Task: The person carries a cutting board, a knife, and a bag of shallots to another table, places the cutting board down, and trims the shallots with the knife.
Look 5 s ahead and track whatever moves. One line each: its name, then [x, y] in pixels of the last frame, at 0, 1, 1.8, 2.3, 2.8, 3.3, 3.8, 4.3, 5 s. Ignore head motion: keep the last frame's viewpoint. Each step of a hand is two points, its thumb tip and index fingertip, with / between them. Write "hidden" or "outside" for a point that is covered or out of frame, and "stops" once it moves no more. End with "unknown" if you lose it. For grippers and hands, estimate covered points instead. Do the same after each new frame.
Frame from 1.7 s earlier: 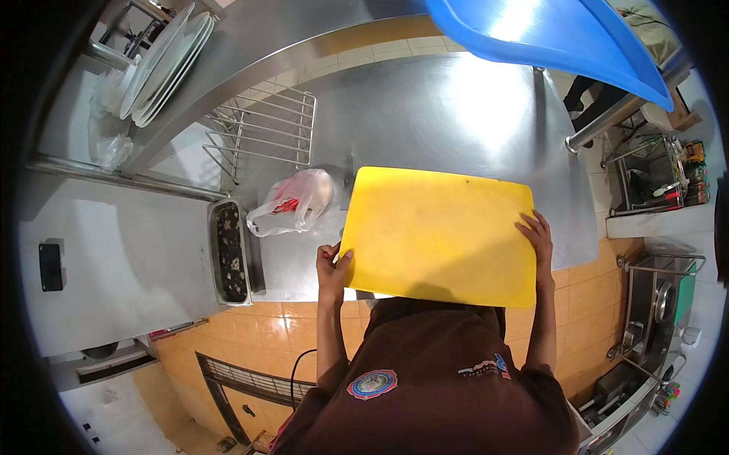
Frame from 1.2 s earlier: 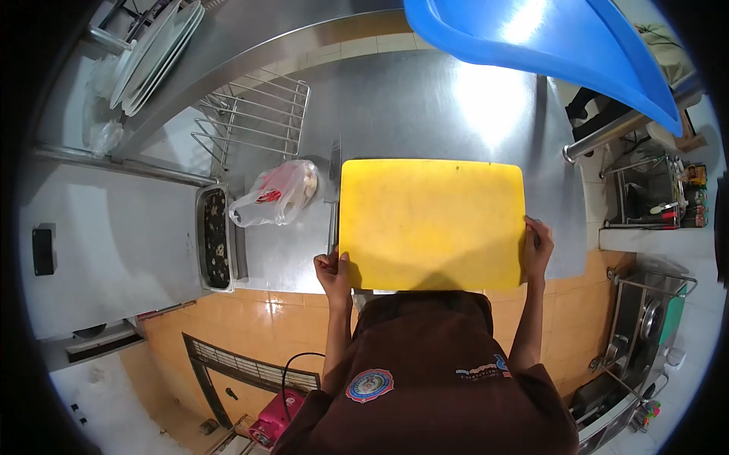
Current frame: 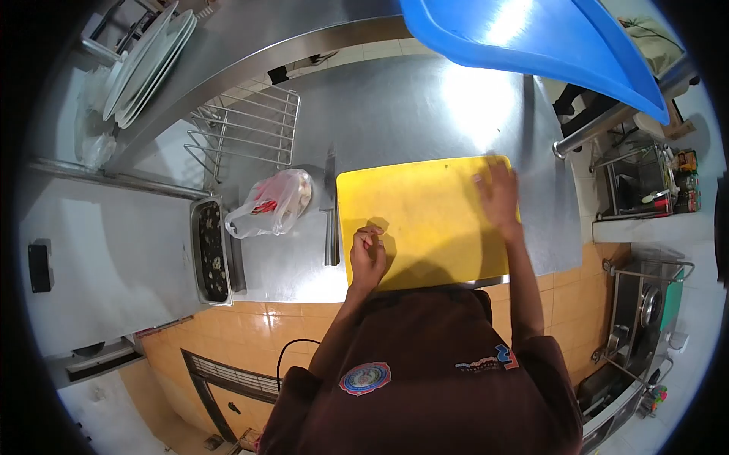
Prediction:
large chef's knife: [330, 205] [330, 205] [330, 205] [330, 205] [330, 205] [330, 205] [330, 205] [320, 207] [287, 216]
small purple shallot: [367, 242] [368, 243] [368, 242] [360, 244] [400, 246] [403, 239] [401, 239] [400, 238] hidden
left hand: [379, 242]/[371, 242] [376, 242]/[370, 243] [374, 240]/[368, 241] [369, 239]/[367, 241] [397, 231]/[403, 237] [399, 231]/[396, 234] [373, 240]/[372, 241] [333, 236]/[325, 231] [310, 252]/[307, 240]
right hand: [474, 178]/[488, 158] [447, 177]/[451, 163] [447, 177]/[451, 175] [445, 184]/[449, 175] [406, 255]/[404, 244] [408, 244]/[407, 240] [386, 278]/[385, 263] [399, 237]/[402, 233] [496, 190]/[505, 190]

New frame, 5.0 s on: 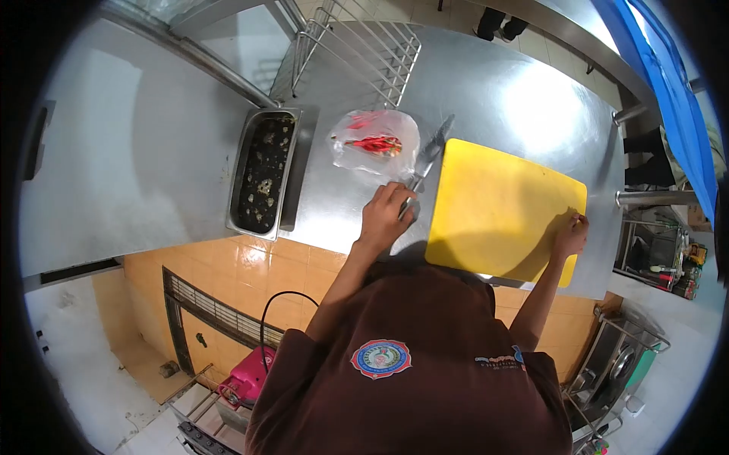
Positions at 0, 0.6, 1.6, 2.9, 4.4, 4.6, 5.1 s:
yellow cutting board: [505, 213] [505, 213] [505, 213] [505, 213] [488, 206] [490, 210] [496, 213]
large chef's knife: [425, 163] [420, 151] [422, 165] [441, 171] [411, 166] [415, 171] [334, 156]
plastic bag of shallots and chilies: [376, 143] [381, 147] [378, 145] [377, 145] [376, 148] [374, 147] [364, 160]
small purple shallot: hidden hidden [553, 204] [458, 194] hidden hidden hidden
left hand: [408, 208]/[413, 195] [399, 203]/[397, 185] [396, 209]/[390, 188] [425, 216]/[424, 185] [387, 209]/[385, 201] [390, 209]/[386, 205] [354, 210]/[333, 187]
right hand: [575, 212]/[579, 215] [566, 208]/[571, 211] [552, 200]/[554, 203] [461, 195]/[456, 200] [553, 222]/[558, 239] [558, 235]/[552, 240] [552, 268]/[542, 261]

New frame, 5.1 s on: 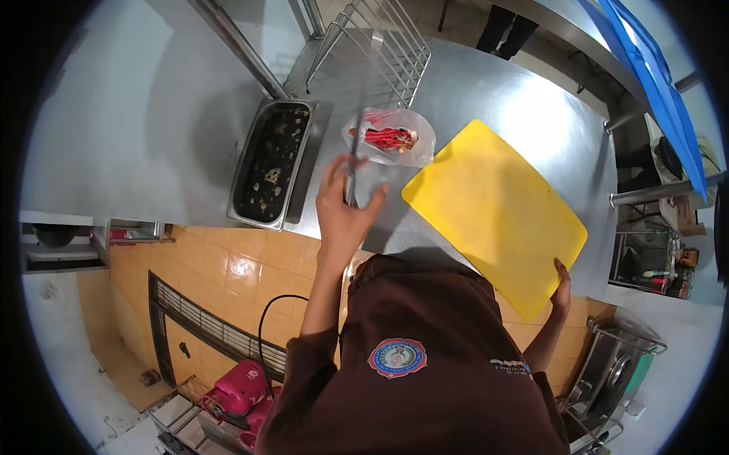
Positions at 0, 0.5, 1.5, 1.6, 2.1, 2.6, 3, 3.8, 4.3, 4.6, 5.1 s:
yellow cutting board: [497, 217] [502, 216] [478, 273] [444, 295] [267, 335] [167, 257] [119, 217] [102, 183] [109, 182] stops
large chef's knife: [357, 136] [392, 105] [235, 395] [230, 401] [196, 381] [163, 341] [120, 299] [82, 248] [79, 245] [76, 243] [69, 232]
plastic bag of shallots and chilies: [390, 138] [390, 137] [333, 373] [306, 365] [234, 391] [194, 318] [141, 291] [100, 236] [97, 232] [95, 229] [85, 226]
left hand: [379, 183]/[361, 158] [422, 157]/[394, 139] [288, 397]/[277, 388] [274, 402]/[265, 395] [221, 395]/[219, 391] [167, 337]/[171, 336] [122, 295]/[124, 294] [86, 241]/[88, 242] [82, 233]/[84, 234] [80, 232]/[81, 233] [71, 225]/[72, 226]
right hand: [557, 262]/[546, 257] [560, 259]/[548, 252] [564, 303]/[555, 280] [537, 312]/[529, 286] [291, 321]/[295, 304] [168, 245]/[173, 242] [122, 203]/[127, 198] [102, 160]/[106, 160] [110, 152]/[114, 149] [111, 149]/[114, 146] [99, 188]/[98, 183]

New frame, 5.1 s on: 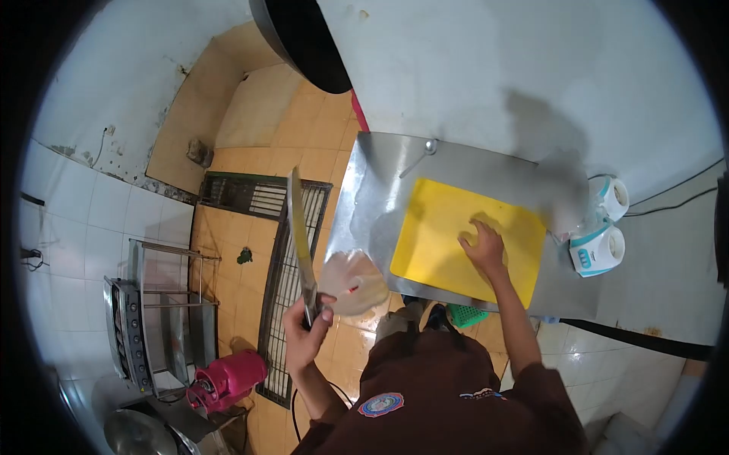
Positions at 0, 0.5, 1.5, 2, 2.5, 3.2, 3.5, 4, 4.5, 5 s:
yellow cutting board: [469, 242] [471, 256] [484, 257] stops
large chef's knife: [303, 250] [266, 257] [506, 107] [536, 139] [468, 226] [450, 253] [478, 253] [555, 256] [544, 258] [534, 248]
plastic bag of shallots and chilies: [352, 283] [323, 292] [489, 186] [509, 174] [501, 176] stops
small purple shallot: hidden hidden hidden hidden [522, 259] [501, 257] [506, 262] [510, 259] [513, 255] [518, 251]
left hand: [329, 309]/[330, 303] [305, 308]/[304, 303] [510, 162]/[509, 157] [517, 169]/[513, 164] [473, 265]/[470, 261] [463, 289]/[456, 285] [481, 293]/[474, 288] [510, 274]/[512, 268] [500, 259]/[500, 253] [521, 250]/[520, 240]
right hand: [462, 238]/[475, 220] [441, 210]/[451, 204] [525, 289]/[521, 279] [533, 265]/[528, 258] [517, 261]/[517, 252] [498, 257]/[496, 250] [501, 275]/[501, 263] [536, 265]/[528, 258] [548, 268]/[529, 262] [547, 261]/[523, 240]

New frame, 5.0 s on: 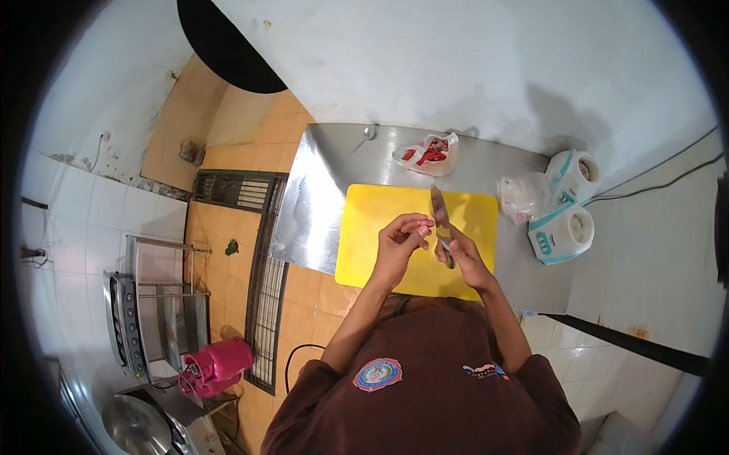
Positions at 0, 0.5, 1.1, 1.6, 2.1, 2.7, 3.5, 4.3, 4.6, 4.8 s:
large chef's knife: [442, 226] [461, 212] [449, 211] [429, 204] [402, 231] [403, 231] [415, 219] stops
small purple shallot: [424, 230] [435, 222] [434, 213] [423, 212] [423, 210] [423, 211] [421, 206] stops
left hand: [426, 229]/[427, 218] [437, 227]/[437, 216] [434, 216]/[435, 206] [425, 213]/[427, 200] [421, 210]/[428, 198] stops
right hand: [453, 240]/[434, 218] [469, 232]/[439, 211] [460, 232]/[435, 211] [450, 232]/[438, 207] [430, 244]/[432, 204] [429, 245]/[430, 206] [438, 232]/[436, 202] [439, 234]/[434, 208] stops

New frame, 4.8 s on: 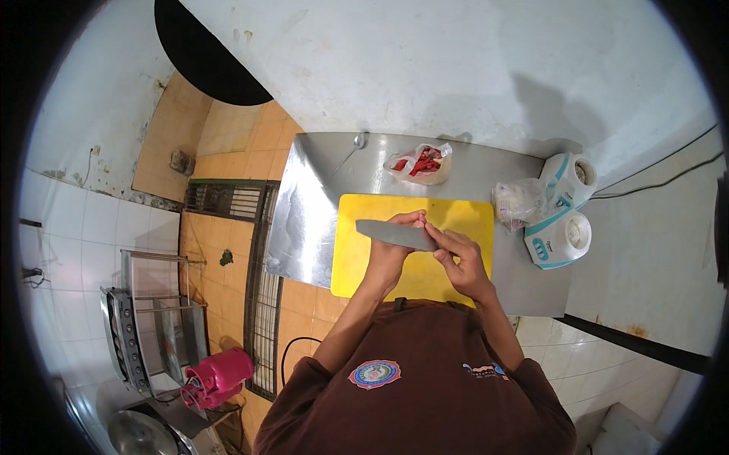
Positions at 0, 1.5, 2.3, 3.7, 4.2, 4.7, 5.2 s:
large chef's knife: [406, 237] [438, 233] [511, 238] [443, 243] [402, 249] [410, 244] [445, 229]
small purple shallot: [420, 223] [409, 262] hidden [410, 233] [422, 234] [423, 235] [433, 236]
left hand: [418, 225]/[421, 214] [420, 264]/[419, 258] [482, 278]/[492, 263] [409, 231]/[413, 222] [418, 231]/[425, 226] [417, 234]/[423, 229] [424, 234]/[431, 229]
right hand: [432, 252]/[428, 225] [457, 249]/[452, 237] [518, 251]/[510, 255] [458, 259]/[456, 242] [429, 266]/[432, 231] [437, 259]/[434, 232] [457, 248]/[432, 241]

